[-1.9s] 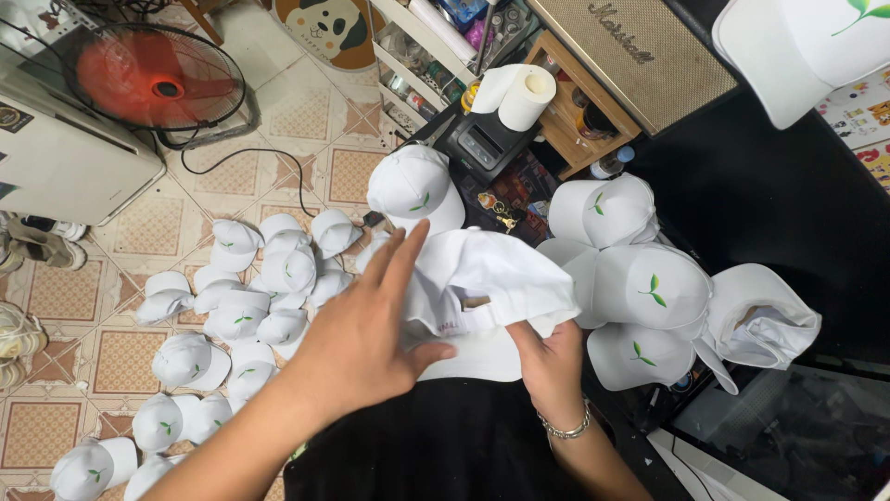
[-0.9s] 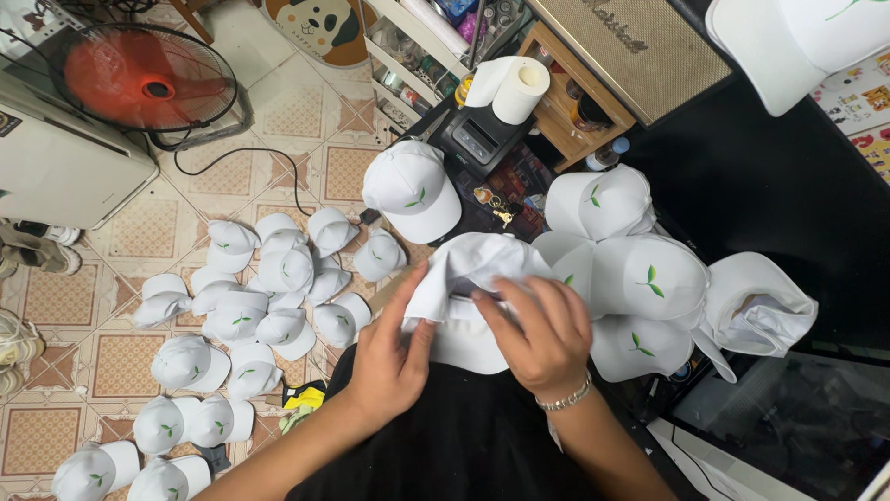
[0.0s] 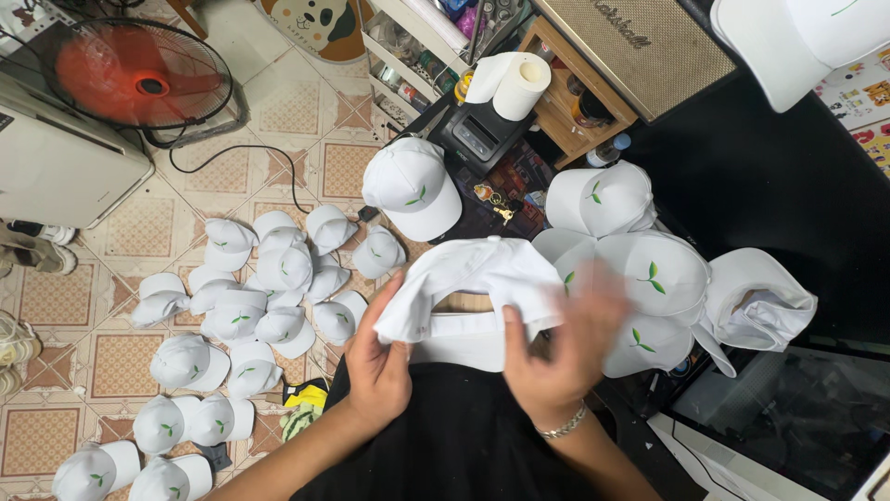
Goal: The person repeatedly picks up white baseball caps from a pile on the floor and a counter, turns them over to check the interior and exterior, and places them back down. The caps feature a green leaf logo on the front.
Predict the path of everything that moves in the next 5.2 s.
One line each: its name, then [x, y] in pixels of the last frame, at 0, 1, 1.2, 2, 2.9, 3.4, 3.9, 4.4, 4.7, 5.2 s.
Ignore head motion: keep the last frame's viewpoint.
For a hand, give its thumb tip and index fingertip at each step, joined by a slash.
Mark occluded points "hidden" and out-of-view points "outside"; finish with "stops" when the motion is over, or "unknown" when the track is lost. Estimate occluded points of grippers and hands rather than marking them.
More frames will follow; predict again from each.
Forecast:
white baseball cap with green leaf logo: [467, 299] [455, 296] [449, 307] [447, 309] [451, 361] [452, 366] [440, 378] [427, 362] [450, 328] [446, 311]
left hand: [407, 329]/[394, 283] [428, 300]/[404, 251] [403, 274]/[412, 252] [416, 291]/[443, 300] [395, 261]/[403, 295] [407, 278]/[410, 300] [392, 289]/[392, 312] [367, 262]/[374, 283] [332, 241]/[397, 257] [397, 316]/[437, 316]
right hand: [512, 309]/[557, 282] [472, 315]/[499, 282] [464, 321]/[498, 283] [456, 376]/[472, 328] [542, 271]/[532, 275] [527, 312]/[501, 303] [539, 304]/[516, 318] [525, 288]/[459, 282] [538, 273]/[475, 263] [514, 266]/[470, 259]

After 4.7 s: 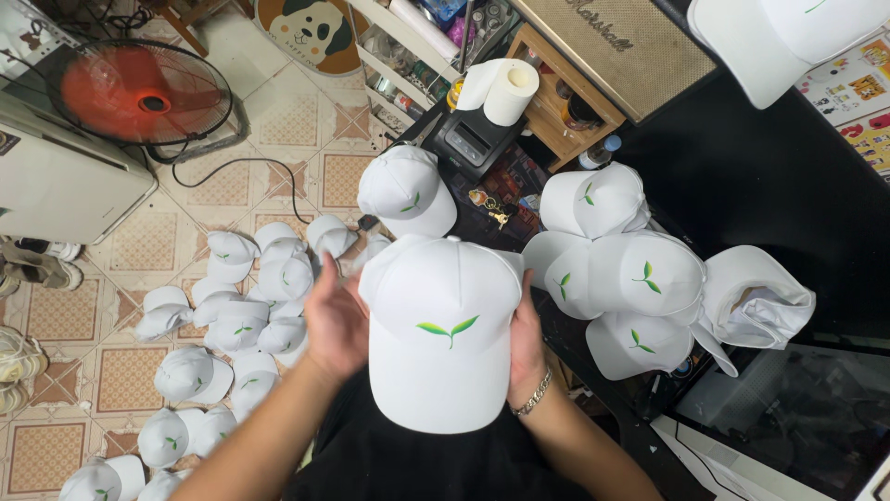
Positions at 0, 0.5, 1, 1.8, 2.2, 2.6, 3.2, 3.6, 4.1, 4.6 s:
white baseball cap with green leaf logo: [442, 331] [439, 315] [430, 296] [492, 251] [611, 279] [587, 319] [556, 360] [534, 316] [539, 374] [506, 386]
stack of white baseball caps: [776, 39] [776, 39] [776, 39] outside [827, 5] [767, 181] [584, 259] [568, 231] [491, 295] [515, 289]
left hand: [323, 251]/[387, 264] [390, 321]/[431, 321] [381, 298]/[409, 289] [448, 241]/[466, 231] [547, 264]/[572, 227] [543, 230]/[553, 211] [495, 289]/[508, 258] [471, 285]/[475, 281] [442, 333]/[479, 213] [424, 325]/[472, 246]
right hand: [527, 274]/[464, 266] [504, 267]/[461, 262] [595, 261]/[573, 252] [800, 60]/[765, 43] [794, 92]/[780, 59] [718, 229]/[717, 195] [579, 345]/[562, 304] [562, 351]/[558, 304] [570, 356]/[520, 332] [656, 331]/[594, 251]

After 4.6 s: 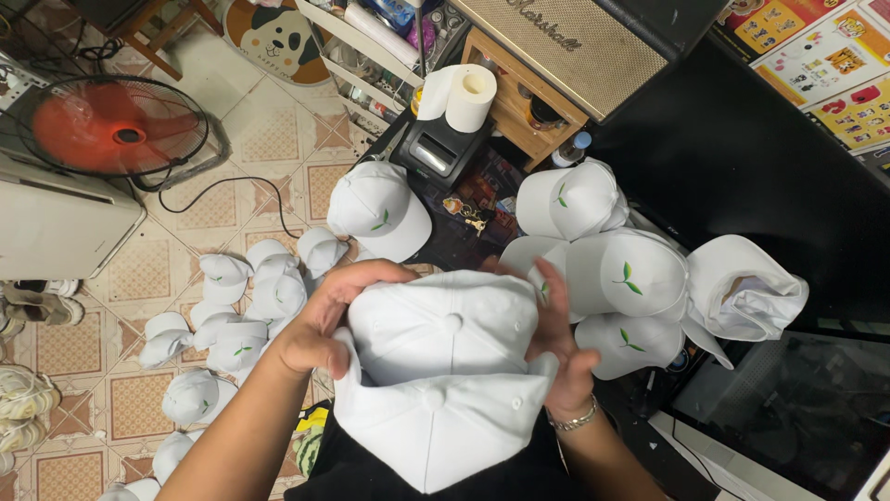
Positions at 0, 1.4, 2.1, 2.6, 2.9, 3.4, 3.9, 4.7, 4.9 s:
white baseball cap with green leaf logo: [438, 424] [421, 374] [422, 385] [393, 358] [397, 331] [428, 293] [427, 311] [473, 298] [576, 240]
stack of white baseball caps: [445, 323] [420, 365] [422, 394] [393, 381] [398, 350] [439, 314] [435, 332] [473, 307] [577, 247]
left hand: [342, 372]/[406, 277] [339, 307]/[342, 313] [346, 337]/[351, 346] [338, 349]/[343, 352] [333, 339]/[357, 336] [374, 408]/[290, 311] [379, 349]/[374, 321] [473, 352]/[507, 329] [498, 315]/[501, 293]
right hand: [589, 358]/[536, 272] [499, 302]/[492, 300] [488, 338]/[487, 310] [449, 426]/[435, 362] [422, 359]/[436, 333] [486, 316]/[502, 289] [490, 331]/[505, 300] [528, 348]/[527, 331] [632, 314]/[641, 301]

